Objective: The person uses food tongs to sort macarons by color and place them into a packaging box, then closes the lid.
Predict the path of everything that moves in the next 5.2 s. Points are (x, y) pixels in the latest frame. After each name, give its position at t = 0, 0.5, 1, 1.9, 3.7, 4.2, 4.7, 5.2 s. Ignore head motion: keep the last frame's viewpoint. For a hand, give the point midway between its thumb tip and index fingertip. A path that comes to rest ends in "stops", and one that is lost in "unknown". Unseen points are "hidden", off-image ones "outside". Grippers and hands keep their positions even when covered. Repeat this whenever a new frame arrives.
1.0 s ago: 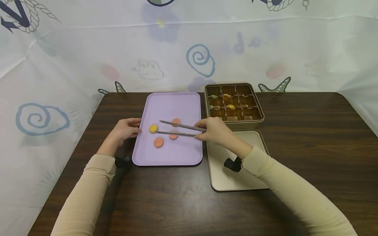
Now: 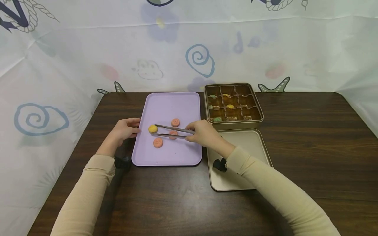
metal food tongs: (182, 133) (182, 130) (197, 119) (251, 117) (257, 123) (236, 118) (214, 124) (207, 128)
yellow macaron: (153, 129) (153, 125) (165, 109) (220, 100) (232, 119) stops
right hand: (181, 135) (182, 132) (198, 122) (254, 120) (260, 126) (239, 122) (218, 127) (209, 130)

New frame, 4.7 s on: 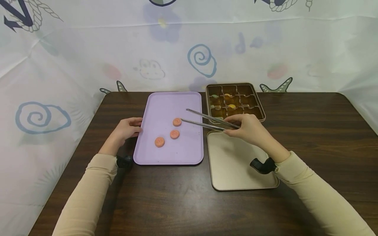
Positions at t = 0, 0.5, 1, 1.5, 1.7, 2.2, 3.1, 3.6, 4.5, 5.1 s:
metal food tongs: (216, 124) (208, 127) (204, 130) (203, 130) (203, 131) (203, 132) (219, 117) (247, 104) (271, 104) (269, 105)
pink macaron: (177, 122) (177, 122) (177, 122) (177, 122) (177, 122) (178, 124) (192, 105) (220, 88) (246, 87) (246, 89)
right hand: (220, 127) (211, 130) (206, 132) (204, 133) (203, 134) (203, 134) (222, 121) (249, 108) (268, 107) (268, 108)

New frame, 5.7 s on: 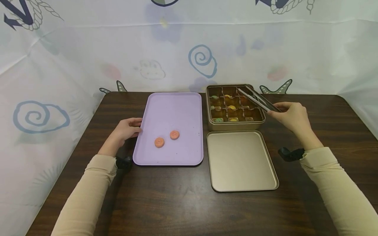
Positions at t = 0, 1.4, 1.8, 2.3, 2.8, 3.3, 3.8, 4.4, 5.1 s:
metal food tongs: (265, 105) (211, 133) (206, 140) (204, 141) (204, 141) (205, 141) (220, 129) (249, 116) (277, 117)
pink macaron: (175, 134) (175, 134) (175, 134) (175, 134) (174, 135) (176, 134) (188, 117) (219, 98) (249, 99)
right hand: (264, 108) (214, 135) (209, 141) (207, 142) (205, 143) (207, 141) (222, 132) (251, 120) (277, 120)

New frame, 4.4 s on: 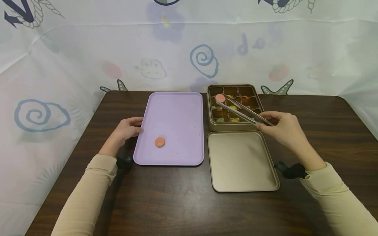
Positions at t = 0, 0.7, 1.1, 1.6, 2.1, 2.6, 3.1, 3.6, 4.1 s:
metal food tongs: (250, 117) (279, 118) (282, 120) (282, 120) (266, 120) (232, 128) (209, 135) (199, 142) (195, 143)
pink macaron: (220, 98) (251, 99) (252, 101) (247, 108) stops
right hand: (252, 121) (279, 120) (281, 122) (280, 122) (267, 123) (234, 130) (213, 137) (201, 143) (196, 144)

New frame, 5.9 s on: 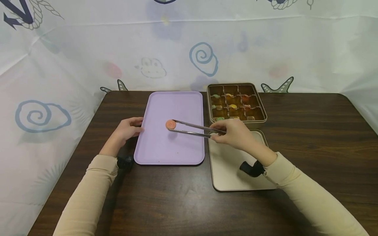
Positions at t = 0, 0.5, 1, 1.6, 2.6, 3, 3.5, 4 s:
metal food tongs: (204, 132) (234, 121) (268, 121) (287, 127) (291, 129) (292, 125) (297, 121) (304, 121)
pink macaron: (171, 125) (199, 108) (234, 103) (251, 107) (250, 118) stops
right hand: (207, 134) (236, 123) (268, 124) (286, 130) (291, 133) (293, 129) (297, 125) (303, 123)

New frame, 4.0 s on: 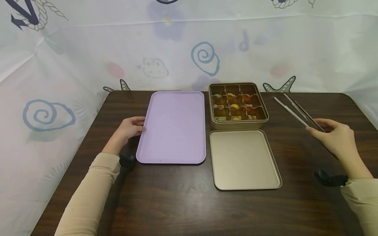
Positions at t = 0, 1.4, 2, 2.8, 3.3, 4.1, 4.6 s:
metal food tongs: (307, 121) (307, 129) (307, 130) (309, 133) (306, 130) stops
left hand: (141, 123) (141, 123) (141, 123) (139, 119) (162, 118) (203, 153) (206, 162)
right hand: (305, 123) (306, 129) (305, 131) (305, 132) (286, 133) (264, 155) (266, 163)

